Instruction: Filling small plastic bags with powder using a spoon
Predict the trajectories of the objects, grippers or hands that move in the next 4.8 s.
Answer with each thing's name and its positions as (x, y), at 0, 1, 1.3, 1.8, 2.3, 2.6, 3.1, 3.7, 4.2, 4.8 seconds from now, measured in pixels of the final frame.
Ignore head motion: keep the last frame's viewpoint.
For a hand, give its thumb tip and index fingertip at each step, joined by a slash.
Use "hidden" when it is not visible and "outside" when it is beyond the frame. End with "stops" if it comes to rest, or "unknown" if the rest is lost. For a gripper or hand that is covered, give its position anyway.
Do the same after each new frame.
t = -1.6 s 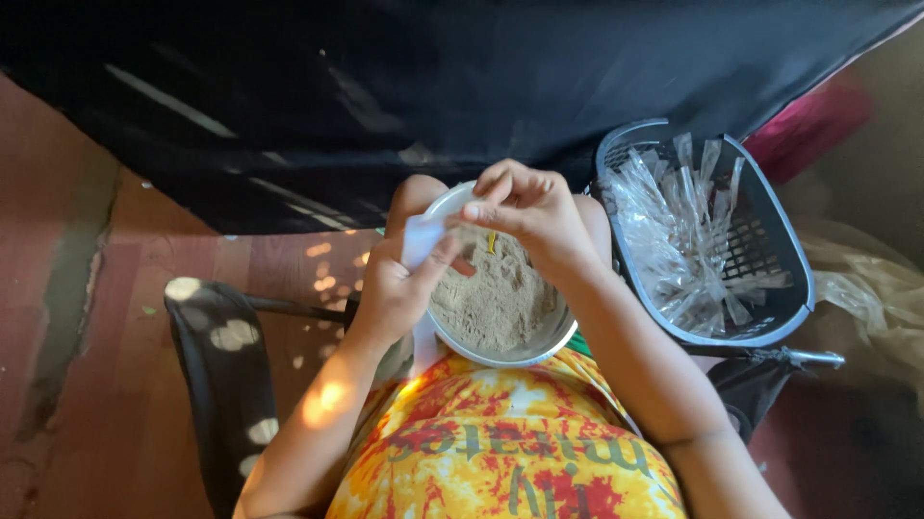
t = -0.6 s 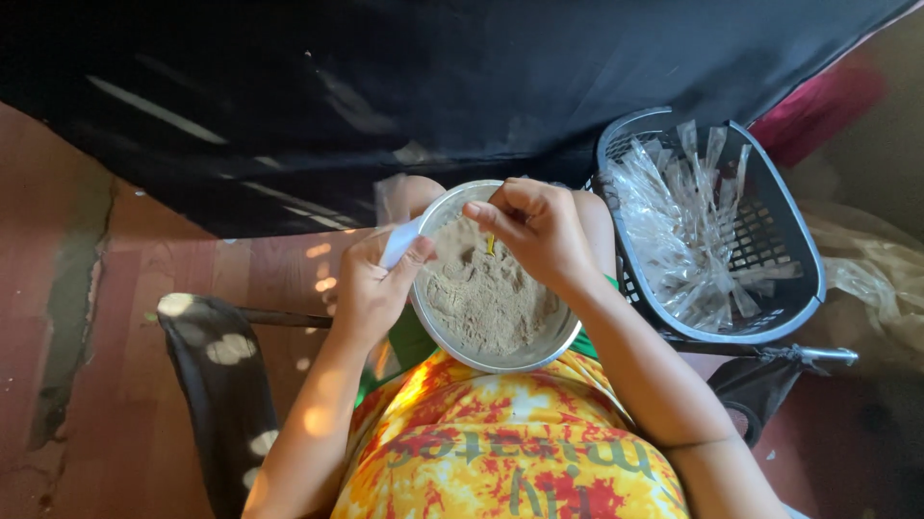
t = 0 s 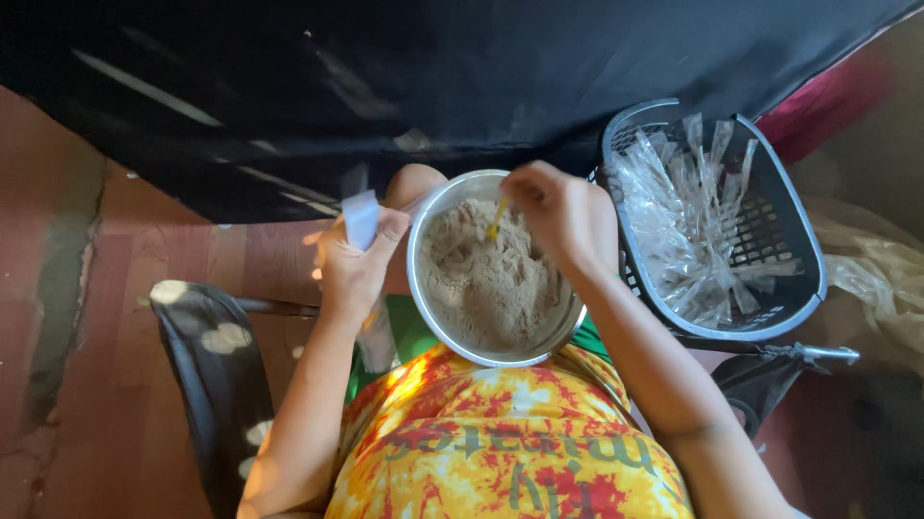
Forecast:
small yellow spoon: (497, 219) (459, 182) (486, 212) stops
stack of empty plastic bags: (361, 222) (373, 212) (340, 204) (381, 216) (373, 233) (298, 191) (377, 220) (377, 214) (410, 241) (430, 259)
narrow clear plastic bag: (355, 185) (357, 185) (386, 193) (441, 161) (445, 172) (386, 204) (422, 255) (419, 249) (655, 142) hidden
narrow clear plastic bag: hidden hidden hidden hidden hidden hidden hidden hidden (411, 170) (445, 206)
left hand: (409, 210)/(403, 213) (427, 217)/(420, 214) (395, 197)/(388, 197) (423, 224)/(416, 224) (439, 246)/(434, 247) (354, 174)/(367, 157) (460, 242)/(450, 235) (422, 214)/(417, 207) (449, 251)/(428, 178) (472, 271)/(471, 210)
right hand: (512, 189)/(504, 187) (498, 158)/(494, 153) (492, 191)/(488, 191) (452, 128)/(459, 128) (462, 105)/(464, 118) (396, 240)/(400, 246) (418, 231)/(410, 217) (425, 216)/(424, 204) (738, 91)/(741, 109) (459, 179)/(460, 184)

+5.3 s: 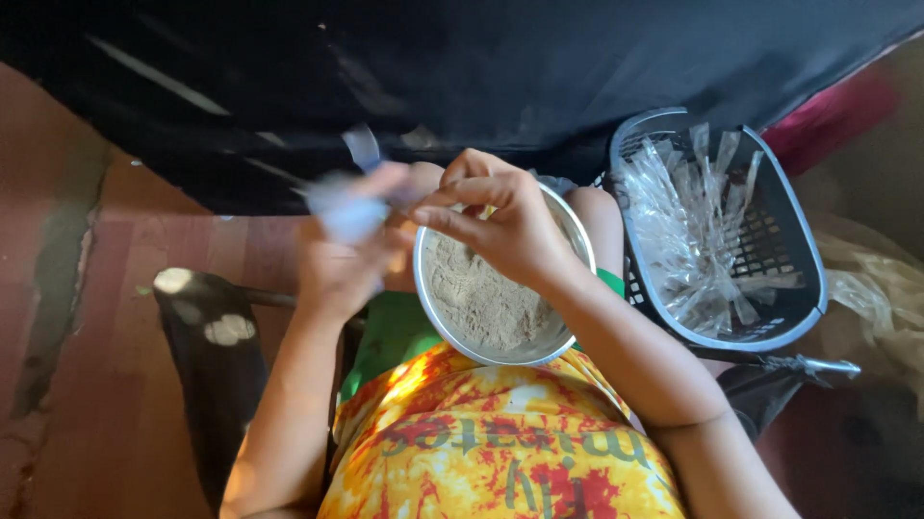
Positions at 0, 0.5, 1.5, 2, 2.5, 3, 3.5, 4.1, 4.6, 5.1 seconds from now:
small yellow spoon: (494, 213) (494, 213) (484, 223) (472, 187) (497, 210) stops
stack of empty plastic bags: (346, 211) (389, 219) (365, 208) (381, 208) (380, 205) (378, 204) (361, 200) (390, 212) (378, 200) (412, 232)
narrow clear plastic bag: (367, 153) (435, 203) (403, 210) (422, 214) (427, 190) (445, 175) (457, 155) (433, 252) (416, 217) (562, 177)
left hand: (420, 237)/(386, 175) (424, 211)/(419, 228) (419, 217)/(407, 221) (438, 218)/(426, 216) (428, 210)/(413, 208) (439, 211)/(423, 188) (429, 206)/(435, 204) (445, 237)/(440, 232) (410, 199)/(408, 184) (459, 241)/(446, 210)
right hand: (410, 219)/(417, 209) (460, 188)/(469, 197) (507, 197)/(500, 194) (494, 157)/(501, 154) (476, 201)/(477, 181) (455, 165)/(469, 171) (492, 119)/(490, 135) (439, 204)/(422, 205) (437, 226)/(449, 224) (638, 117)/(640, 145)

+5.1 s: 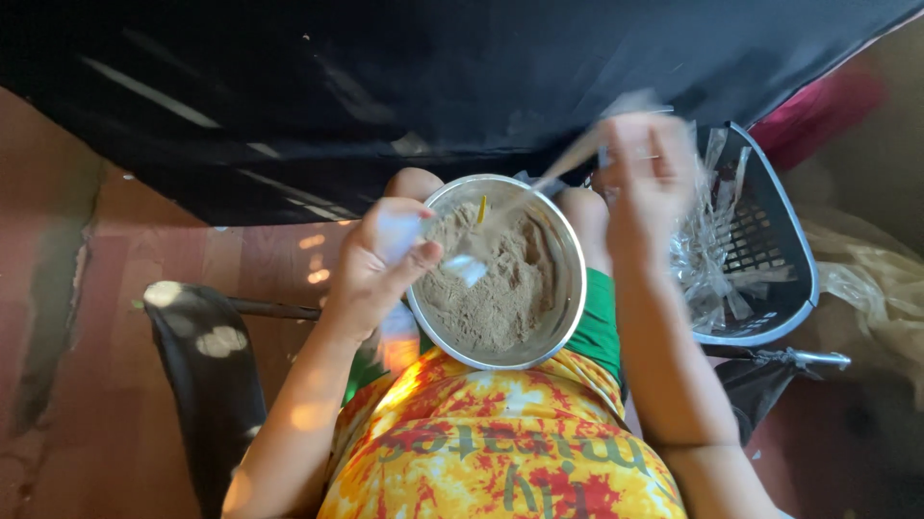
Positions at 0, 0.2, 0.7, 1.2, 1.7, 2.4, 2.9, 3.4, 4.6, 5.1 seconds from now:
small yellow spoon: (481, 211) (481, 211) (481, 211) hidden hidden hidden (485, 201) (494, 178) (480, 208) (480, 208)
stack of empty plastic bags: (399, 238) (378, 229) (409, 252) (319, 219) (390, 220) (390, 225) (372, 211) (372, 214) (391, 204) (400, 231)
narrow clear plastic bag: (546, 179) (714, 128) hidden hidden hidden hidden hidden hidden hidden hidden
narrow clear plastic bag: hidden hidden hidden (370, 213) (425, 217) (439, 214) (417, 210) (423, 210) (449, 184) (458, 192)
left hand: (445, 246)/(432, 215) (423, 237)/(412, 218) (445, 270)/(420, 177) (363, 255)/(365, 268) (450, 233)/(433, 240) (440, 225)/(441, 241) (418, 219)/(413, 219) (420, 226)/(413, 225) (430, 240)/(424, 223) (438, 259)/(438, 251)
right hand: (617, 117)/(620, 145) (770, 86)/(772, 116) (406, 266)/(420, 259) (376, 236)/(376, 185) (430, 222)/(437, 216) (463, 207)/(468, 218) (496, 177)/(496, 167) (511, 154)/(512, 147) (448, 162)/(459, 161) (484, 143)/(491, 144)

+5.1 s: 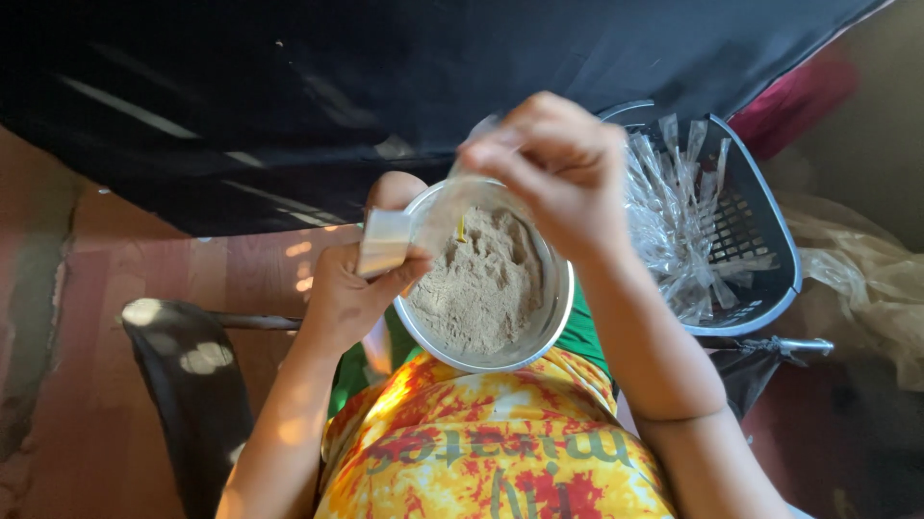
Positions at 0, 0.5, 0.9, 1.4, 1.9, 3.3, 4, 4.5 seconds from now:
stack of empty plastic bags: (384, 242) (362, 237) (301, 214) (354, 223) (372, 216) (350, 213) (369, 222) (340, 219)
narrow clear plastic bag: (440, 202) (441, 199) (376, 229) (408, 229) (425, 247) hidden hidden hidden
narrow clear plastic bag: hidden hidden hidden hidden hidden hidden (427, 209) (401, 205)
left hand: (424, 269)/(424, 261) (403, 261)/(423, 269) (365, 194)/(369, 174) (411, 237)/(401, 234) (410, 233)/(411, 229) (365, 211)/(395, 240) (412, 226)/(413, 244) (393, 220)/(380, 223)
right hand: (463, 154)/(470, 155) (466, 142)/(468, 171) (399, 248)/(401, 255) (421, 221)/(420, 222) (426, 213)/(424, 209) (424, 295)/(420, 299) (449, 195)/(454, 209) (465, 216)/(462, 206)

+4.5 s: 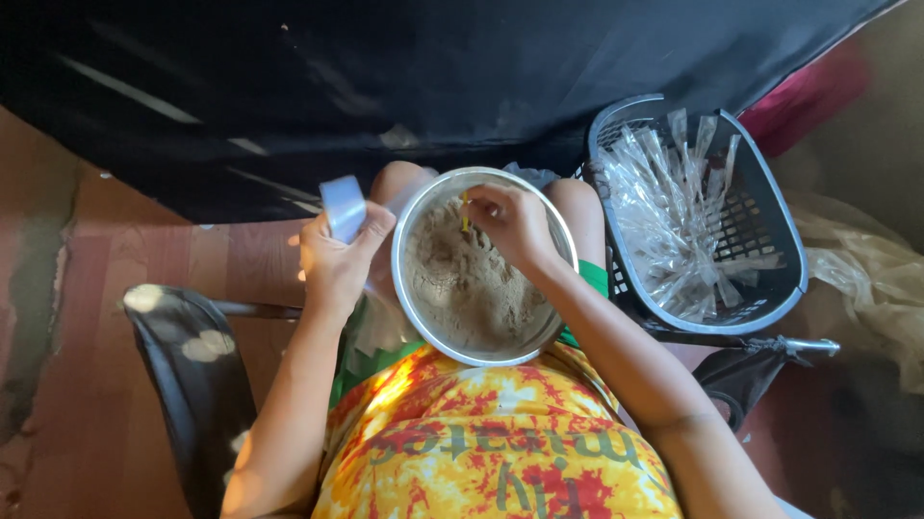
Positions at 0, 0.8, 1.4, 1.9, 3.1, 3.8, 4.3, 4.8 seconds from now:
small yellow spoon: (465, 215) (493, 147) (467, 211) (453, 207) stops
stack of empty plastic bags: (344, 208) (350, 210) (321, 197) (361, 206) (384, 221) (375, 205) (389, 216) (397, 218)
narrow clear plastic bag: (406, 195) (417, 194) (354, 174) (436, 158) (444, 229) (418, 255) (435, 260) (525, 189)
left hand: (397, 210)/(384, 213) (396, 211)/(391, 212) (370, 200)/(360, 198) (411, 222)/(397, 212) (439, 245)/(435, 236) (409, 226)/(412, 208) (433, 238)/(433, 232) (450, 244)/(428, 209)
right hand: (470, 207)/(468, 197) (505, 126)/(523, 111) (468, 190)/(470, 189) (450, 128)/(460, 132) (440, 223)/(424, 211) (426, 219)/(422, 202) (441, 229)/(444, 224) (614, 115)/(604, 130)

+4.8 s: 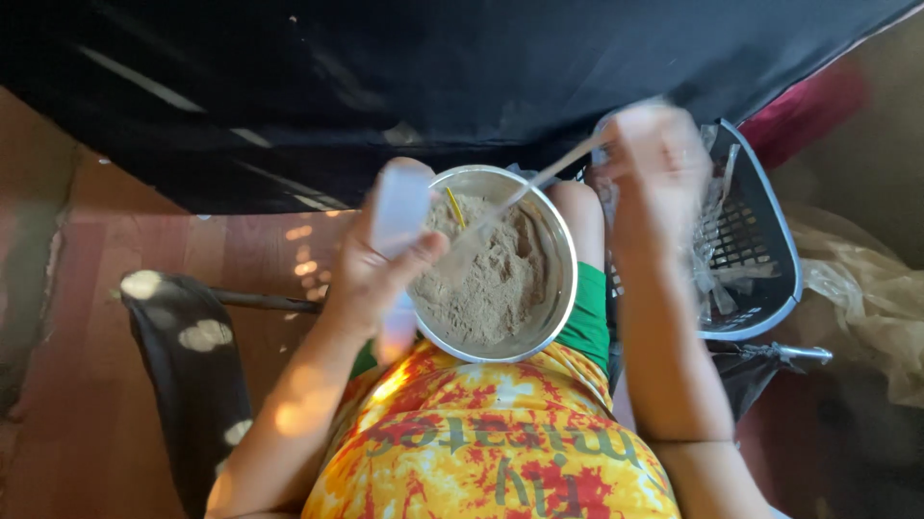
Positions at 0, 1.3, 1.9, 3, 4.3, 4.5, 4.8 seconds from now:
small yellow spoon: (455, 208) (455, 208) (463, 215) (471, 164) (472, 187) stops
stack of empty plastic bags: (399, 213) (405, 228) (360, 206) (354, 202) (368, 204) (374, 221) (291, 178)
narrow clear plastic bag: hidden (446, 222) (406, 208) (415, 197) (424, 172) (460, 151) (379, 184)
left hand: (450, 241)/(430, 206) (448, 253)/(427, 269) (404, 216)/(394, 217) (413, 208)/(401, 203) (434, 228)/(429, 222) (427, 237)/(428, 235) (339, 169)/(344, 148)
right hand: (617, 119)/(607, 133) (457, 210)/(458, 210) (450, 205)/(464, 183) (487, 141)/(494, 130) (415, 174)/(426, 181) (480, 88)/(480, 107) (376, 258)/(383, 261)

